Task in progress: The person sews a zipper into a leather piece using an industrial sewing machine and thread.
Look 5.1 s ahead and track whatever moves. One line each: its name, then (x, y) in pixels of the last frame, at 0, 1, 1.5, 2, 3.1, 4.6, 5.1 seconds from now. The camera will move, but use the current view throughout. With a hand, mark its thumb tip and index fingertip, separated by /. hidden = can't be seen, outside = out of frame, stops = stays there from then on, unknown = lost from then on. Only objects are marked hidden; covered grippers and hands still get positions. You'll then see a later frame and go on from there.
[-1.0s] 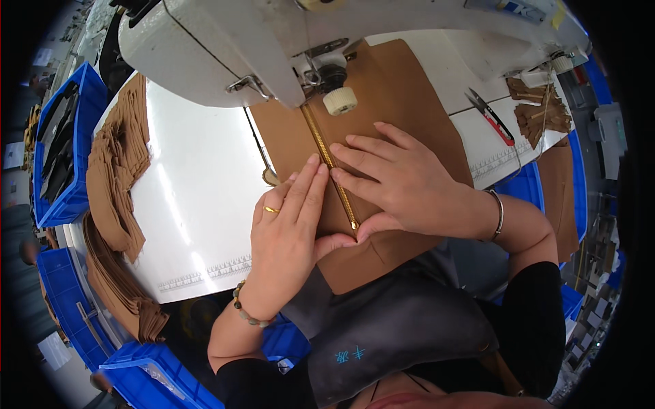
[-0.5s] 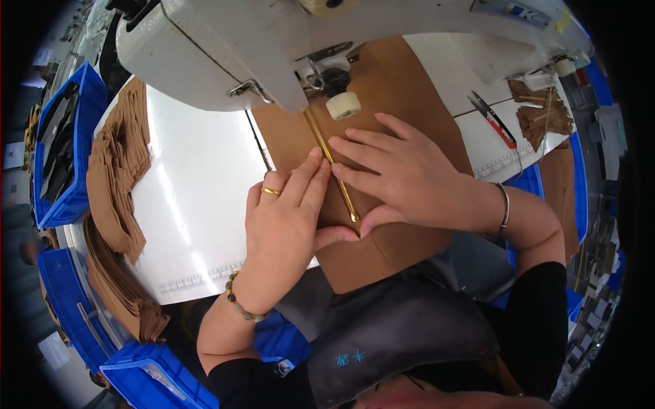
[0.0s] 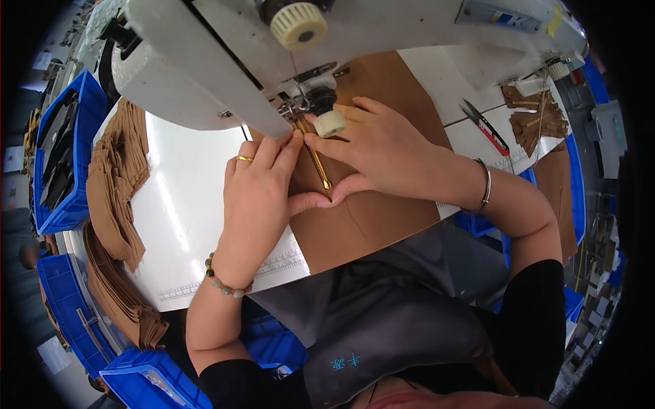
brown leather panel with gold zipper: (353, 118) (355, 99) (365, 86) (361, 89) (364, 87) (384, 136) (385, 153)
left hand: (322, 205)/(295, 138) (322, 206)/(305, 156) (313, 177)/(291, 133) (323, 194)/(300, 143) (315, 176)/(291, 133) (359, 245)/(334, 172) (318, 206)/(289, 140)
right hand: (339, 199)/(316, 139) (337, 190)/(322, 150) (326, 164)/(317, 134) (331, 173)/(320, 140) (325, 165)/(309, 126) (506, 121)/(503, 108) (338, 161)/(330, 129)

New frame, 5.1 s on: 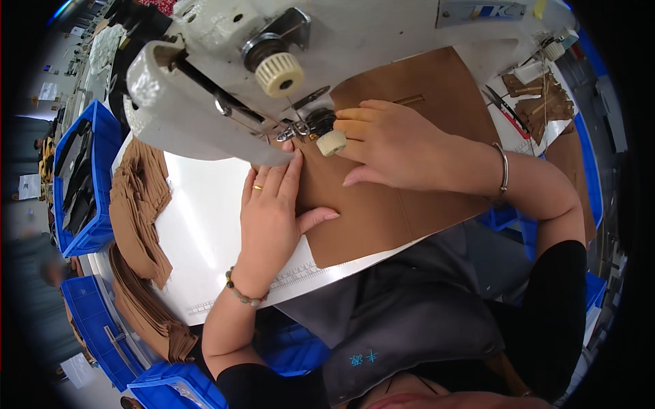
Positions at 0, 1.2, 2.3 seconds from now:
brown leather panel with gold zipper: (394, 158) (376, 168) (380, 153)
left hand: (336, 215)/(301, 155) (344, 199)/(303, 150) (344, 197)/(301, 152)
right hand: (350, 171)/(340, 141) (338, 170)/(337, 145) (347, 88)/(349, 85)

